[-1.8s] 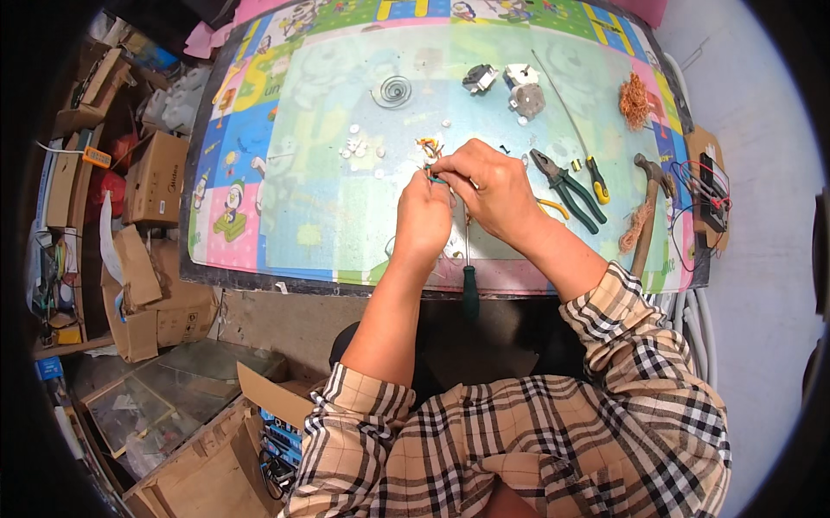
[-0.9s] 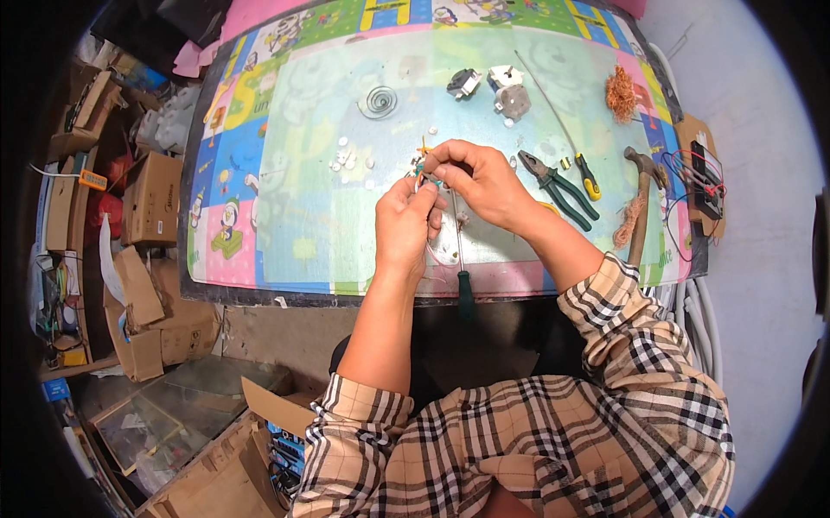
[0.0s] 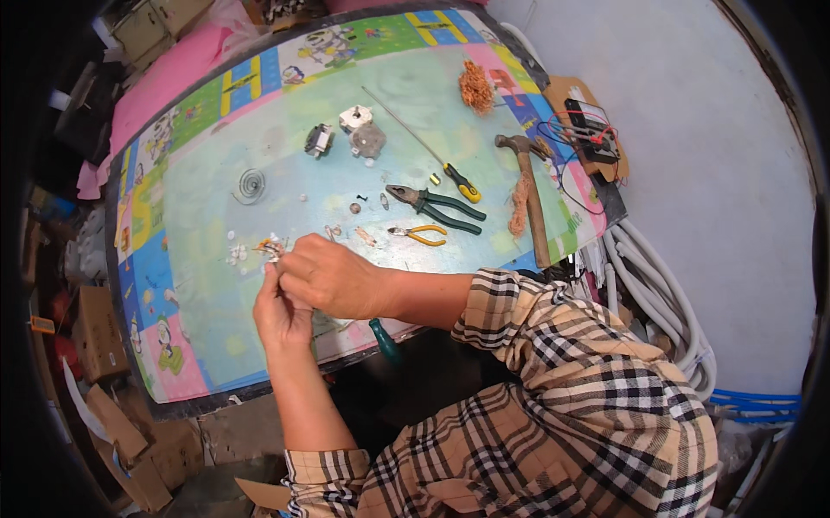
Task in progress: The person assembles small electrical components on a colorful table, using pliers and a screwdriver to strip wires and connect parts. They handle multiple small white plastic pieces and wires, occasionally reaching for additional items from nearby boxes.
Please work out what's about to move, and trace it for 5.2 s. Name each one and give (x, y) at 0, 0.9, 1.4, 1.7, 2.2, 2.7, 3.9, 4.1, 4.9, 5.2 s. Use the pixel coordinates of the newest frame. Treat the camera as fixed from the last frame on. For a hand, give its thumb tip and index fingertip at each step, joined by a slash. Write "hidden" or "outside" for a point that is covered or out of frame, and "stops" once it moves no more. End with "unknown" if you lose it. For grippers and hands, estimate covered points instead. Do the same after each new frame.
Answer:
bundle of colored wires: (275, 251) (252, 280) (224, 301) (306, 183) (489, 108) (466, 144) stops
left hand: (265, 263)/(281, 257) (250, 272)/(256, 273) (255, 255)/(266, 253) (261, 253)/(282, 250) (248, 266)/(263, 260) (229, 274)/(241, 265) (209, 287)/(223, 271) (207, 289)/(221, 271) unknown
right hand: (299, 295)/(295, 286) (305, 327)/(297, 318) (292, 298)/(289, 291) (396, 140)/(395, 151) (503, 107)/(511, 86) (411, 191)/(409, 171) (413, 162)/(414, 152) (417, 156)/(418, 147) (412, 179)/(410, 161) (406, 149)/(403, 135)

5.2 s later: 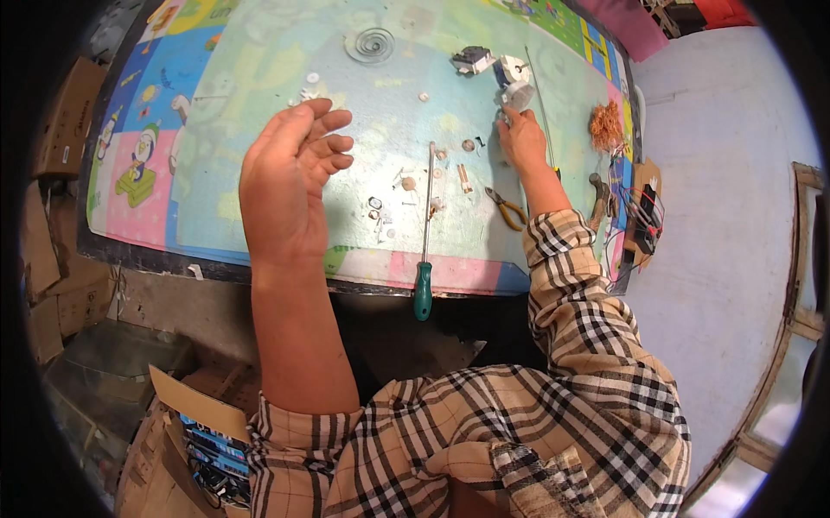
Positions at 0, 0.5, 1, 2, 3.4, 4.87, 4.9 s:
left hand: (301, 107)/(325, 106) (244, 124)/(256, 112) (221, 134)/(234, 120) (196, 154)/(211, 137) (217, 137)/(235, 121) unknown
right hand: (502, 124)/(506, 112) (429, 93)/(432, 91) (380, 90)/(381, 93) (408, 176)/(412, 171) (387, 184)/(391, 177) (467, 184)/(473, 179) (465, 182)/(471, 175)

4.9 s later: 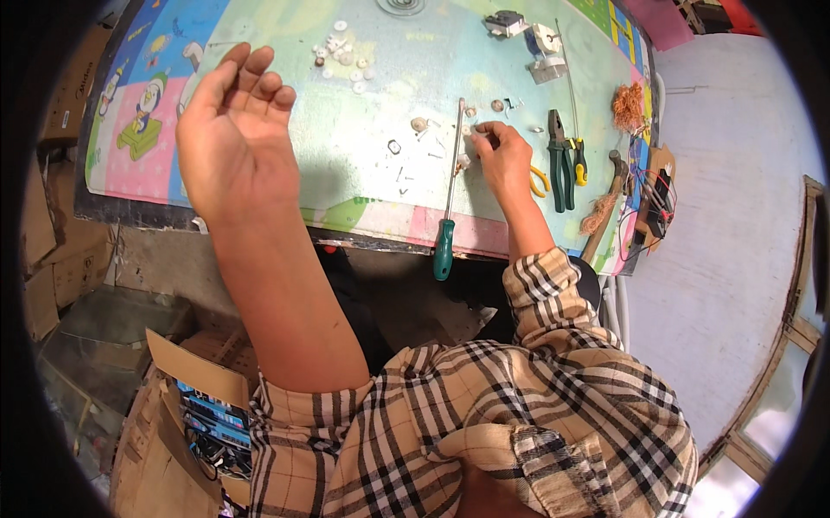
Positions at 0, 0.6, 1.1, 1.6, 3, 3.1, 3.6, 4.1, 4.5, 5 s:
small brass gear: (419, 124) (419, 124) (419, 124) (419, 124) (419, 124) (419, 124) (420, 120) (344, 79) stops
white plastic switch piece with contacts: (463, 162) (463, 162) (463, 162) (463, 162) (463, 162) (463, 162) (463, 162) (463, 162) (467, 160) (499, 122)
right hand: (475, 141)/(481, 135) (483, 121)/(485, 115) (409, 77)/(412, 71) (402, 91)/(406, 85) (400, 72)/(403, 75) (413, 86)/(413, 85) (426, 123)/(422, 123) (431, 82)/(430, 82) (471, 170)/(466, 151) (492, 139)/(495, 113)

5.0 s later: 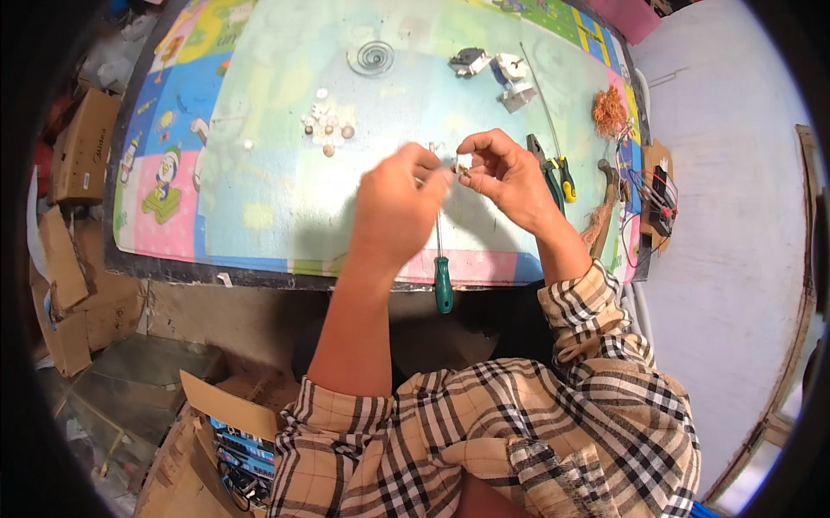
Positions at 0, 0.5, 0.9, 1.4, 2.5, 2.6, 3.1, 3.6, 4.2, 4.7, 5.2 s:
white plastic switch piece with contacts: (463, 163) (449, 163) (439, 155) (438, 153) (436, 152) (437, 151) (434, 153) (430, 151) (434, 150) (429, 153) hidden
left hand: (443, 172)/(432, 170) (433, 166)/(436, 168) (419, 160)/(438, 169) (423, 169)/(441, 170) (424, 176)/(438, 175) (423, 175)/(436, 172) (420, 155)/(430, 165) (406, 149)/(426, 163) (430, 168)/(419, 150) (447, 176)/(433, 149) (398, 138)/(388, 132)
right hand: (464, 178)/(462, 153) (449, 176)/(451, 153) (448, 172)/(443, 147) (448, 160)/(436, 154) (448, 158)/(432, 145) (447, 160)/(435, 146) (439, 167)/(440, 155) (443, 161)/(433, 147) (442, 157)/(447, 149) (440, 158)/(447, 158) (506, 146)/(507, 142)

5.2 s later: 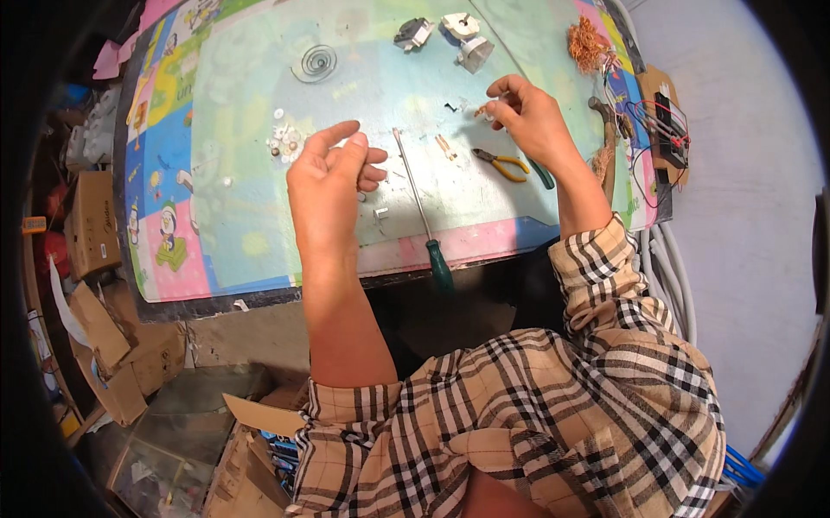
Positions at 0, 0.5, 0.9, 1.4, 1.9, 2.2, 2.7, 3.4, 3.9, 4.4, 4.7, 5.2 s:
copper contact strip: (445, 146) (445, 146) (469, 131) (496, 115) hidden hidden hidden hidden hidden hidden hidden hidden
left hand: (363, 134)/(358, 127) (337, 126)/(342, 122) (332, 127)/(338, 124) (298, 138)/(305, 132) (280, 150)/(292, 141) (269, 154)/(277, 146) (239, 165)/(251, 153) (228, 167)/(248, 151) (230, 164)/(248, 147) (233, 163)/(254, 145) stops
right hand: (489, 107)/(491, 102) (448, 151)/(456, 144) (453, 144)/(450, 137) (490, 118)/(493, 117) (581, 75)/(580, 78) (522, 75)/(517, 70) (461, 123)/(457, 99) (423, 166)/(421, 157) (404, 220)/(405, 212) (422, 173)/(419, 178) (423, 174)/(419, 180) (413, 185)/(413, 188)

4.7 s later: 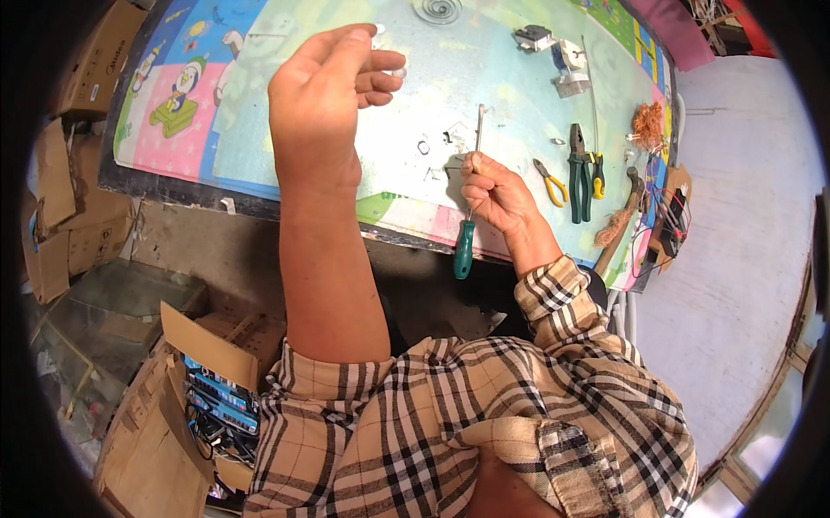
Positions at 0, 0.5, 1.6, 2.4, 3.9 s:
green-handled screwdriver: (467, 225) (467, 225) (467, 225) (466, 226) (535, 153)
left hand: (359, 33)/(379, 34) (360, 32)/(376, 34) (369, 37)/(380, 38) (364, 58)/(419, 54) (397, 57)/(458, 65)
right hand: (477, 156)/(471, 159) (462, 162)/(460, 164) (423, 146)/(433, 141) (466, 181)/(485, 175) (428, 99)/(422, 86)

